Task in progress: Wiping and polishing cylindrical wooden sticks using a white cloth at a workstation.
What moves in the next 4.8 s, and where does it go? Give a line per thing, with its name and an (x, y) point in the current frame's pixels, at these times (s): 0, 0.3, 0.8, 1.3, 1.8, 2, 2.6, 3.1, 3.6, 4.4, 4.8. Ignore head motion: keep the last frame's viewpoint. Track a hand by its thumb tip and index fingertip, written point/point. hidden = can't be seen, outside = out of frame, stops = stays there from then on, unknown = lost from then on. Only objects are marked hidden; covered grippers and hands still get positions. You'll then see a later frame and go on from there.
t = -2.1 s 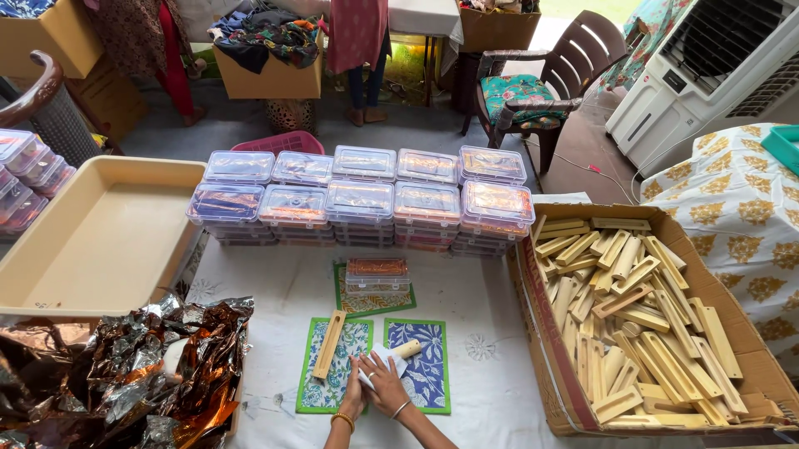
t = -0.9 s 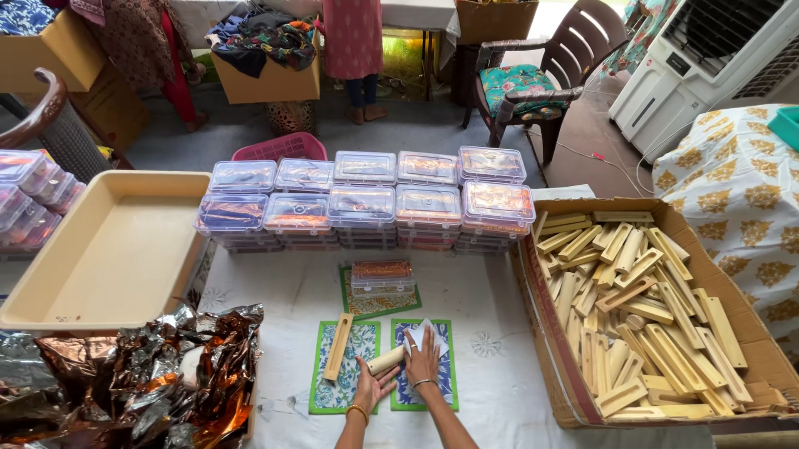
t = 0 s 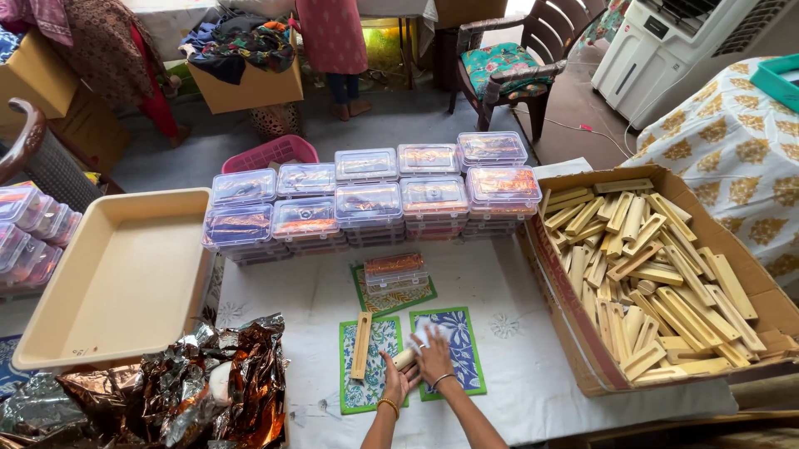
slotted half-round wooden stick: (411, 355) (417, 347) (422, 346) (422, 350) (424, 345) stops
white cloth: (428, 337) (401, 355) (420, 346) (432, 339) (448, 322) (446, 322) (444, 325) (416, 344) (447, 322) (442, 331) (440, 327)
left hand: (379, 348)/(411, 348) (369, 351)/(387, 350) (376, 350)/(411, 347) (382, 349)/(411, 349) (382, 346)/(418, 346) (382, 346)/(417, 344) (383, 344)/(420, 343) (380, 346)/(399, 342) (383, 346)/(421, 346) stops
right hand: (413, 353)/(411, 332) (396, 380)/(384, 362) (421, 360)/(406, 342) (419, 361)/(406, 340) (440, 339)/(429, 320) (433, 340)/(427, 319) (443, 348)/(424, 329) (408, 370)/(398, 346) (445, 343)/(429, 322) (443, 355)/(421, 335) (440, 347)/(424, 325)

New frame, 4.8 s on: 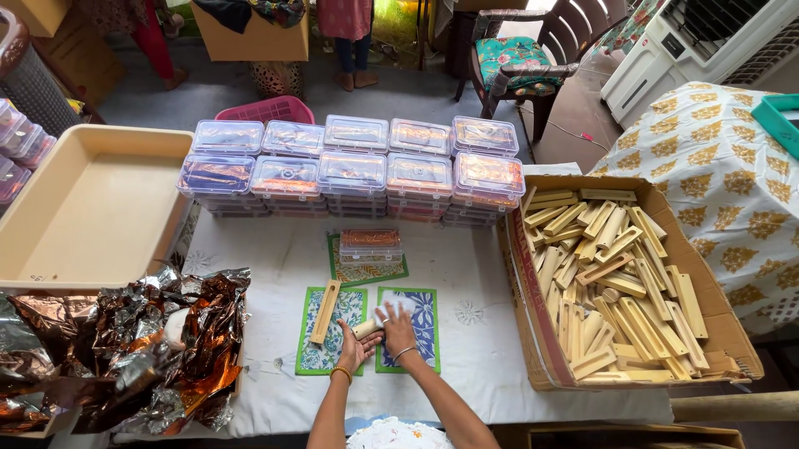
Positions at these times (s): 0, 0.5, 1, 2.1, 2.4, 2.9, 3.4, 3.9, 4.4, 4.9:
slotted half-round wooden stick: (377, 323) (385, 320) (386, 318) (393, 316) (389, 318) (386, 317) (386, 319) (393, 318) (399, 315) (385, 320)
white cloth: (395, 308) (412, 302) (389, 314) (385, 316) (402, 310) (414, 304) (416, 303) (379, 314) (385, 313) (397, 307)
left hand: (335, 317)/(376, 323) (366, 315)/(377, 327) (359, 320)/(364, 312) (363, 324)/(366, 315) (363, 322)/(367, 315) (361, 320)/(365, 313) (362, 321)/(366, 314) (365, 326)/(367, 314) (366, 319)/(372, 314) (361, 316)/(372, 314)
right hand: (391, 328)/(379, 305) (405, 320)/(395, 300) (387, 338)/(372, 316) (380, 333)/(375, 327) (393, 329)/(388, 319) (393, 326)/(399, 301) (397, 324)/(401, 299) (365, 339)/(364, 314) (385, 320)/(393, 298) (405, 310)/(421, 297)

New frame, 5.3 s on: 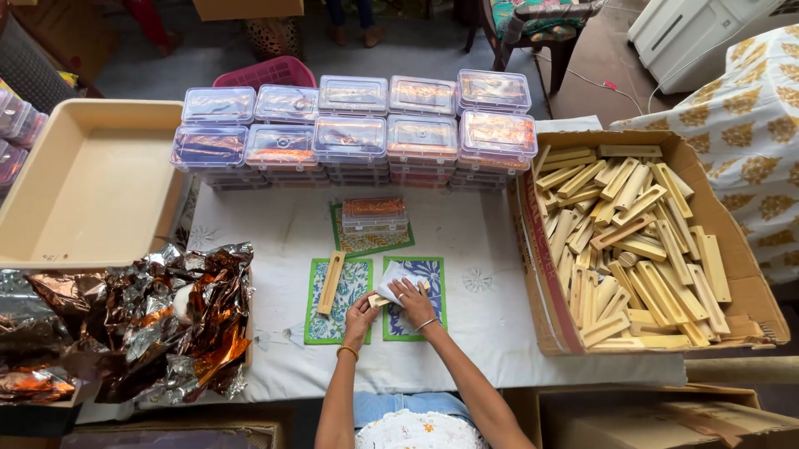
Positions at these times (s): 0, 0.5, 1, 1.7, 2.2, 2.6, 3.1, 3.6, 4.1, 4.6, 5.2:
white cloth: (401, 281) (425, 278) (398, 291) (407, 282) (397, 286) (417, 282) (396, 289) (422, 285) (382, 302) (421, 282) (408, 288)
left hand: (379, 304)/(375, 288) (377, 303)/(372, 290) (376, 306)/(372, 290) (370, 293)/(374, 285) (371, 294)/(374, 285) (372, 294)/(376, 286) (373, 295)/(375, 287) (372, 296)/(376, 289) (346, 290)/(369, 290) stops
right hand: (400, 310)/(389, 283) (425, 303)/(415, 276) (402, 313)/(388, 298) (406, 298)/(397, 291) (392, 303)/(385, 294) (408, 300)/(401, 290) (388, 307)/(377, 293) (408, 300)/(401, 275) (379, 320)/(364, 299) (415, 299)/(408, 274) (407, 308)/(399, 282)

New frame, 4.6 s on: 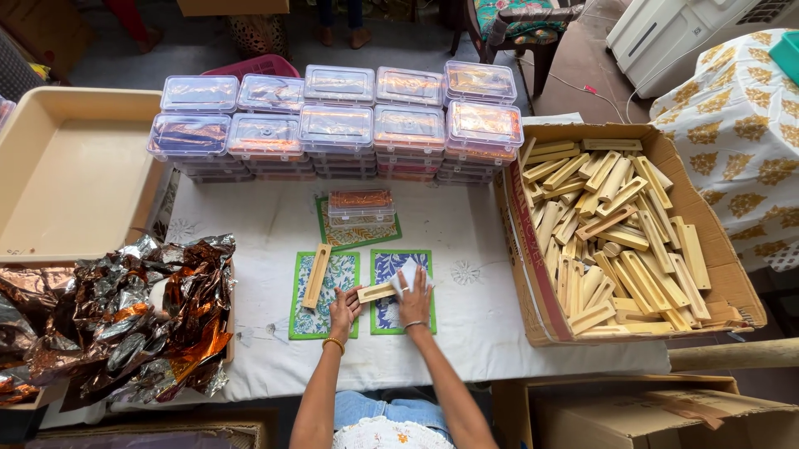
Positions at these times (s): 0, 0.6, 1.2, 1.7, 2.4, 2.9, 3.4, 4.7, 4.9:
slotted half-round wooden stick: (383, 289) (379, 293) (386, 289) (378, 289) (378, 289) (388, 272) (402, 269) (402, 270) (407, 281)
white cloth: (408, 277) (395, 282) (359, 293) (408, 275) (397, 278) (427, 259) (389, 265) (396, 270) (405, 277)
left hand: (335, 284)/(361, 285) (331, 287)/(360, 287) (329, 285)/(351, 290) (332, 286)/(356, 283) (369, 300)/(358, 282) (371, 287)/(374, 286) (389, 301)/(386, 284) (389, 294)/(387, 290) (384, 308)/(388, 293)
right hand: (402, 293)/(395, 269) (394, 303)/(386, 276) (353, 313)/(347, 284) (392, 291)/(400, 266) (387, 296)/(383, 271) (424, 267)/(421, 267) (396, 266)/(393, 262) (386, 269)/(384, 275) (398, 268)/(395, 274)

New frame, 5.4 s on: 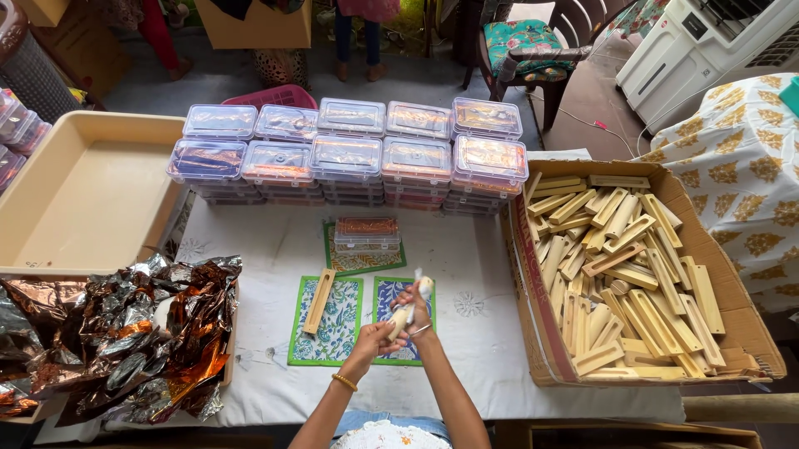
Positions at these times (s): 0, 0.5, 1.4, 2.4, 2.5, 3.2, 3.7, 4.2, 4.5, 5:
slotted half-round wooden stick: (406, 312) (413, 310) (407, 304) (409, 307) (411, 298) (395, 297) (404, 315) (404, 310) (407, 307) (376, 306)
white cloth: (421, 287) (422, 294) (405, 304) (422, 294) (409, 296) (398, 288) (417, 295) (410, 290) (413, 286) (384, 311)
left hand: (391, 321)/(402, 327) (399, 336)/(386, 331) (393, 330)/(387, 334) (396, 333)/(388, 324) (396, 327)/(389, 317) (376, 317)/(384, 321) (391, 339)/(378, 338) (395, 329)/(393, 337) (389, 323)/(399, 335) (377, 295)/(362, 280)
right hand: (420, 282)/(410, 291) (413, 283)/(413, 293) (391, 293)/(395, 304) (405, 287)/(411, 295) (393, 290)/(400, 298) (389, 295)/(388, 301) (404, 287)/(405, 298) (404, 291)/(399, 300) (403, 288)/(400, 299) (373, 321)/(384, 306)

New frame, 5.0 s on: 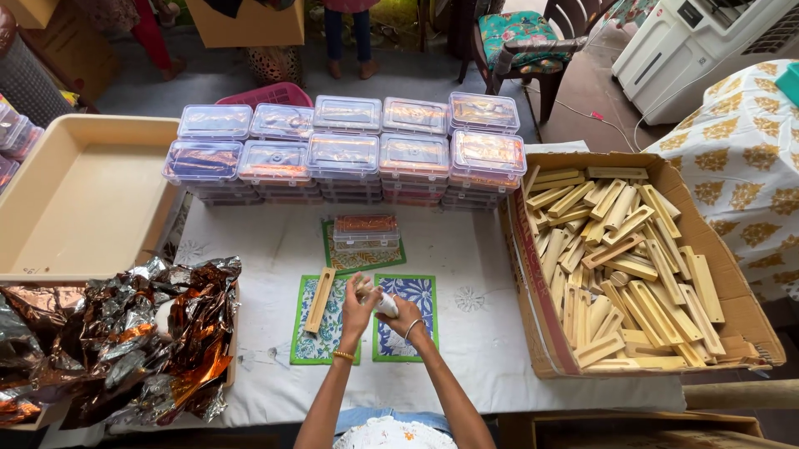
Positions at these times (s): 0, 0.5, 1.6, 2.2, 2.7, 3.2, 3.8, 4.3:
slotted half-round wooden stick: (377, 299) (372, 305) (379, 315) (365, 302) (382, 315) (411, 296) (410, 285) (388, 307)
slotted half-round wooden stick: (321, 299) (321, 299) (321, 299) (321, 299) (321, 299) (335, 304) (384, 311) hidden
white cloth: (386, 304) (379, 310) (394, 316) (466, 287) stops
left hand: (378, 288)/(362, 273) (371, 292)/(365, 294) (370, 298)/(365, 285) (335, 293)/(324, 287) (367, 293)/(362, 286) (323, 325)/(313, 309) (367, 322)/(369, 302) (374, 310)/(371, 297)
right hand: (375, 315)/(385, 299) (374, 316)/(372, 297) (383, 334)/(378, 323) (450, 294)/(482, 273) (385, 333)/(383, 322) (412, 297)/(408, 297) (409, 298)/(417, 278) (398, 321)/(399, 300)

